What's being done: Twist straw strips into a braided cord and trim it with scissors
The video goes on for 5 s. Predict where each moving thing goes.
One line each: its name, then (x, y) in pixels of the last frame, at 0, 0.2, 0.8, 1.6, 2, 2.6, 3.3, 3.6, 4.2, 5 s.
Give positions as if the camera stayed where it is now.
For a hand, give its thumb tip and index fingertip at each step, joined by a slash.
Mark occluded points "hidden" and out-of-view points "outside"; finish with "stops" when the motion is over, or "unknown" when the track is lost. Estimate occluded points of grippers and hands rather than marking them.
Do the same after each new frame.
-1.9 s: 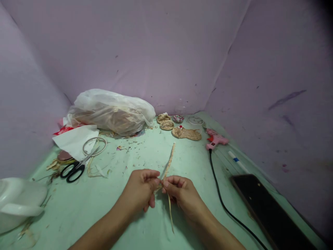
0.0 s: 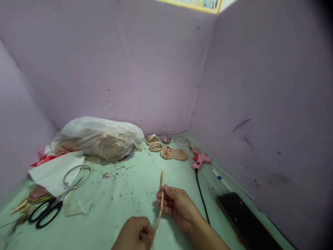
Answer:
braided straw cord: (161, 208) (159, 206) (152, 197) (154, 203) (141, 208) (147, 199) (145, 196) (141, 197) (119, 191) (137, 181)
left hand: (150, 238)/(149, 244) (149, 237)/(151, 244) (149, 219)/(145, 230) (154, 239)/(143, 249) (141, 183)/(141, 192) (150, 203)/(150, 215) (148, 205)/(146, 224) (144, 201)/(145, 210) (123, 180)/(127, 185) (146, 175)/(144, 174)
right hand: (162, 183)/(160, 189) (163, 175)/(161, 178) (154, 163)/(154, 164) (154, 163)/(154, 166) (139, 167)/(140, 171) (146, 168)/(147, 171) (149, 163)/(149, 167) (148, 164)/(148, 165) (136, 172)/(137, 172) (141, 173)/(144, 172)

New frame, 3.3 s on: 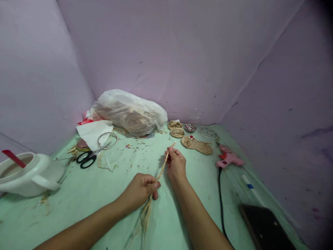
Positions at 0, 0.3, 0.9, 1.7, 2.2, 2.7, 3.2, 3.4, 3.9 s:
braided straw cord: (161, 174) (157, 173) (139, 162) (155, 158) (150, 158) (151, 162) (157, 159) (160, 165) (160, 166)
left hand: (162, 183)/(158, 197) (160, 178)/(159, 186) (144, 154)/(147, 159) (165, 156)/(163, 154) (158, 154)/(155, 154) (158, 160)/(156, 158) (162, 158)/(161, 158) stops
right hand: (170, 145)/(169, 149) (168, 147)/(168, 147) (156, 151)/(157, 151) (161, 152)/(163, 153) (162, 167)/(158, 155) (157, 159)/(157, 158) (162, 158)/(164, 160) (164, 157)/(167, 159) (162, 159)/(168, 158)

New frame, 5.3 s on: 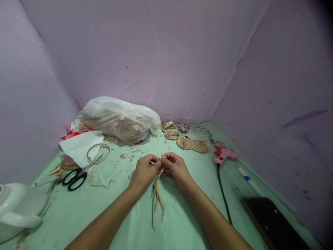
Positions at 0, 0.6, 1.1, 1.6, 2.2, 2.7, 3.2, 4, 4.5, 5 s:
braided straw cord: (160, 173) (155, 170) (154, 166) (157, 165) (162, 144) (164, 145) (164, 143) (162, 147) (162, 151) (160, 148)
left hand: (159, 162)/(159, 165) (156, 161)/(155, 163) (159, 163)/(158, 162) (158, 163)/(156, 162) (165, 140)/(164, 140) (163, 145)/(162, 148) (159, 146)/(158, 147) (163, 156)/(163, 157) (152, 184)/(154, 181) (93, 112)/(96, 113)
right hand: (159, 159)/(162, 159) (157, 164)/(158, 158) (157, 162)/(160, 160) (162, 164)/(165, 165) (167, 138)/(165, 145) (167, 142)/(166, 145) (173, 144)/(173, 143) (175, 140)/(173, 141) (168, 151)/(167, 154) (169, 146)/(168, 151)

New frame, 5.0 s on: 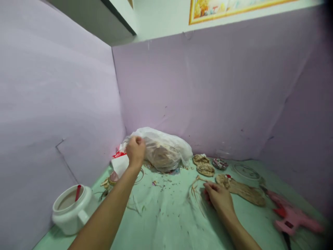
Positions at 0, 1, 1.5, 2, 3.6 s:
white plastic bag of husks: (161, 149) (156, 154) (151, 149) (149, 165) (154, 150)
left hand: (143, 141)/(143, 141) (154, 159)/(155, 159) (157, 157)/(162, 157) (147, 184)/(143, 189) (138, 171)/(138, 170)

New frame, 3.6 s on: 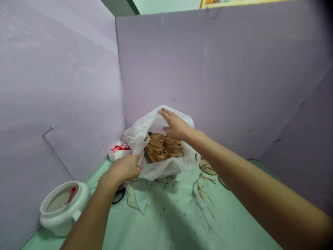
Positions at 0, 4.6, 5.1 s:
white plastic bag of husks: (161, 144) (161, 152) (160, 155)
left hand: (141, 167)/(140, 165) (155, 171)/(149, 177) (151, 171)/(144, 177)

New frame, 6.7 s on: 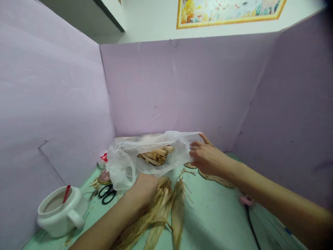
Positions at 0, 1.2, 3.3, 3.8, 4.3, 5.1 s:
white plastic bag of husks: (152, 154) (141, 153) (147, 145) (145, 146) (143, 149) (143, 149)
bunch of dried husks: (148, 219) (148, 219) (148, 219) (148, 219) (139, 217) (154, 229)
long tapered dried husk: (178, 214) (178, 214) (178, 214) (178, 214) (178, 214) (188, 224)
pale dried husk: (160, 183) (147, 190) (147, 190) (147, 190) (151, 187) (161, 199)
left hand: (157, 193)/(157, 193) (153, 147)/(153, 151) (130, 125)/(126, 125) (144, 157)/(142, 161) (154, 199)/(147, 180) (162, 229)/(159, 193)
right hand: (194, 161)/(195, 163) (138, 155)/(138, 148) (174, 147)/(174, 151) (159, 157)/(164, 146) (180, 186)/(175, 169) (192, 216)/(187, 214)

